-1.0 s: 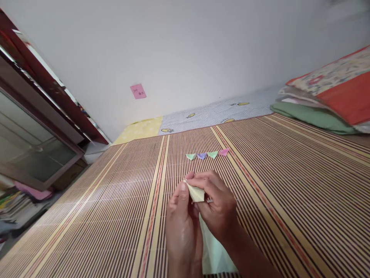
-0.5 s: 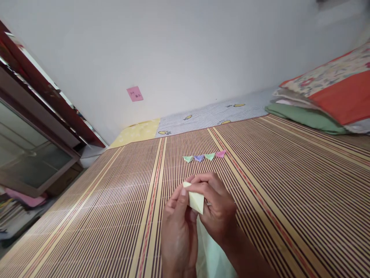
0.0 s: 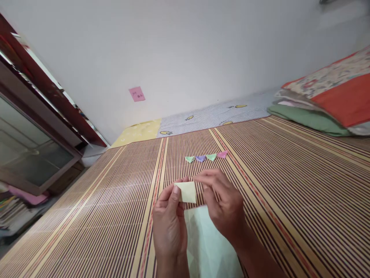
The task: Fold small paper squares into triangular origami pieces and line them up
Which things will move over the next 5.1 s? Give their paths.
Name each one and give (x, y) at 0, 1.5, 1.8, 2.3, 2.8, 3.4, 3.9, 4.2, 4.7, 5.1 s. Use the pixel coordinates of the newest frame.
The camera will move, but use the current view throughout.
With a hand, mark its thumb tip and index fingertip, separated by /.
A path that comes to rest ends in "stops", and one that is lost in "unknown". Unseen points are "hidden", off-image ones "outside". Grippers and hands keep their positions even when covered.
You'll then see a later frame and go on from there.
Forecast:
pale yellow origami paper: (186, 192) (198, 201) (194, 202) (200, 202) (195, 199) (190, 195) (197, 186) (193, 192) (195, 196) (197, 194)
left hand: (182, 186)/(181, 182) (199, 193)/(200, 199) (198, 194)/(199, 208) (209, 202)/(205, 211) (196, 195)/(195, 204) (184, 189)/(185, 196) (190, 190)/(189, 190) (188, 191)/(188, 185) (188, 192)/(189, 185) (193, 193)/(193, 184)
right hand: (205, 184)/(193, 180) (199, 192)/(202, 197) (197, 192)/(199, 199) (198, 188)/(202, 196) (201, 184)/(201, 193) (194, 194)/(204, 202) (193, 188)/(189, 189) (195, 187)/(196, 191) (199, 200)/(190, 199) (195, 189)/(195, 199)

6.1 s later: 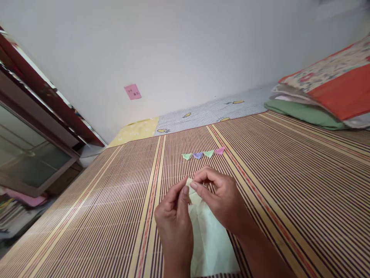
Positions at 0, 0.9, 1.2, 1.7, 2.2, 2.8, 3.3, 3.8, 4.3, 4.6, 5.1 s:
pale yellow origami paper: (192, 191) (191, 190) (192, 192) (197, 194) (201, 194) (190, 193) (197, 195) (195, 186) (196, 181) (192, 182) (191, 180)
left hand: (188, 186)/(188, 180) (186, 188)/(185, 187) (189, 188)/(189, 189) (199, 191)/(197, 199) (194, 189)/(193, 210) (187, 187)/(187, 196) (193, 188)/(192, 196) (191, 186)/(189, 195) (196, 188)/(194, 195) (191, 186)/(192, 193) (188, 184)/(191, 193)
right hand: (194, 181)/(196, 191) (192, 183)/(197, 191) (191, 184)/(190, 186) (196, 179)/(198, 188) (199, 179)/(201, 186) (194, 184)/(197, 192) (197, 187)/(203, 197) (195, 186)/(200, 190) (197, 185)/(196, 189) (200, 186)/(205, 193) (198, 184)/(203, 195)

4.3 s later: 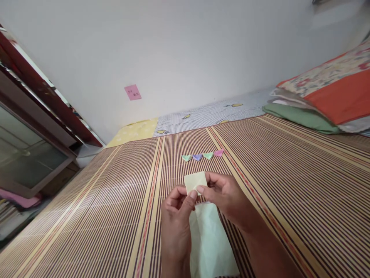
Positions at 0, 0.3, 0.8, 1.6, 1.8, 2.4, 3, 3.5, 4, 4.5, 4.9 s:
pale yellow origami paper: (195, 183) (192, 184) (191, 181) (198, 182) (196, 183) (186, 181) (185, 183) (186, 186) (191, 189) (195, 192) (187, 191)
left hand: (195, 190)/(194, 197) (191, 187)/(192, 195) (188, 185)/(191, 194) (201, 190)/(200, 198) (199, 189)/(199, 198) (180, 188)/(180, 181) (185, 187)/(183, 187) (185, 187)/(181, 185) (190, 189)/(185, 191) (191, 189)/(194, 198) (187, 190)/(186, 200)
right hand: (197, 187)/(196, 190) (200, 188)/(205, 195) (198, 186)/(203, 196) (195, 181)/(201, 192) (195, 183)/(202, 193) (195, 183)/(187, 184) (194, 183)/(196, 191) (193, 183)/(198, 192) (192, 184)/(190, 185) (195, 183)/(199, 194) (194, 186)/(198, 196)

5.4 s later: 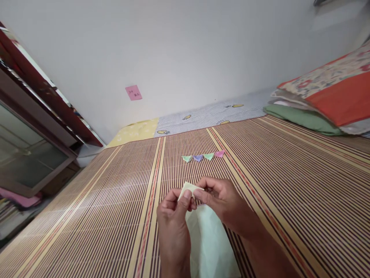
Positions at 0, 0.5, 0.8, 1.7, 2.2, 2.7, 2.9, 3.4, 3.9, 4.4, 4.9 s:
pale yellow origami paper: (190, 190) (194, 187) (197, 187) (195, 195) (185, 189) (185, 185) (185, 186) (186, 194) (187, 193) (192, 191) (183, 190)
left hand: (188, 189)/(190, 201) (193, 189)/(199, 201) (194, 190)/(203, 202) (196, 191)/(195, 200) (185, 189)/(185, 195) (179, 187)/(186, 196) (184, 188)/(187, 195) (181, 188)/(183, 194) (184, 188)/(185, 185) (188, 188)/(190, 188) (186, 188)/(184, 184)
right hand: (193, 190)/(196, 200) (194, 183)/(198, 193) (198, 181)/(201, 191) (196, 180)/(198, 191) (194, 190)/(196, 199) (194, 184)/(193, 195) (193, 185)/(194, 197) (189, 193)/(196, 205) (190, 195)/(186, 189) (198, 191)/(185, 188) (197, 189)/(179, 187)

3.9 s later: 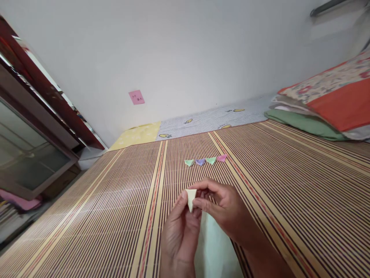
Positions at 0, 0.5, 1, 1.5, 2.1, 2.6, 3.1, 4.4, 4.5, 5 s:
left hand: (187, 193)/(189, 190) (193, 192)/(195, 192) (191, 192)/(188, 188) (197, 195)/(194, 191) (203, 198)/(203, 205) (203, 196)/(206, 202) (199, 194)/(203, 206) (190, 195)/(189, 203) (188, 194)/(187, 201) (186, 193)/(185, 198)
right hand: (194, 200)/(190, 193) (202, 195)/(190, 192) (201, 194)/(183, 192) (196, 186)/(197, 195) (196, 187)/(193, 196) (197, 186)/(195, 197) (198, 185)/(198, 197) (195, 197)/(200, 207) (194, 199)/(202, 209) (194, 200)/(203, 210)

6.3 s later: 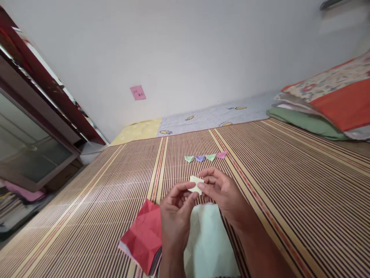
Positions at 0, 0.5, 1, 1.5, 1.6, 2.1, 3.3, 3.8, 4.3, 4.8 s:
pale yellow origami paper: (196, 185) (190, 190) (190, 190) (190, 190) (190, 191) (188, 188) (193, 192) (190, 184) (190, 192) (190, 188)
left hand: (198, 192)/(193, 185) (190, 195)/(187, 188) (190, 189)/(189, 192) (188, 188)/(184, 185) (189, 189)/(186, 186) (189, 190)/(180, 183) (192, 190)/(187, 194) (191, 188)/(188, 188) (192, 192)/(191, 192) (190, 188)/(189, 187)
right hand: (198, 182)/(199, 178) (194, 195)/(188, 188) (192, 187)/(196, 192) (192, 186)/(195, 191) (192, 186)/(195, 187) (192, 185)/(195, 194) (194, 189)/(198, 196) (194, 186)/(195, 190) (195, 191)/(198, 200) (197, 185)/(194, 194)

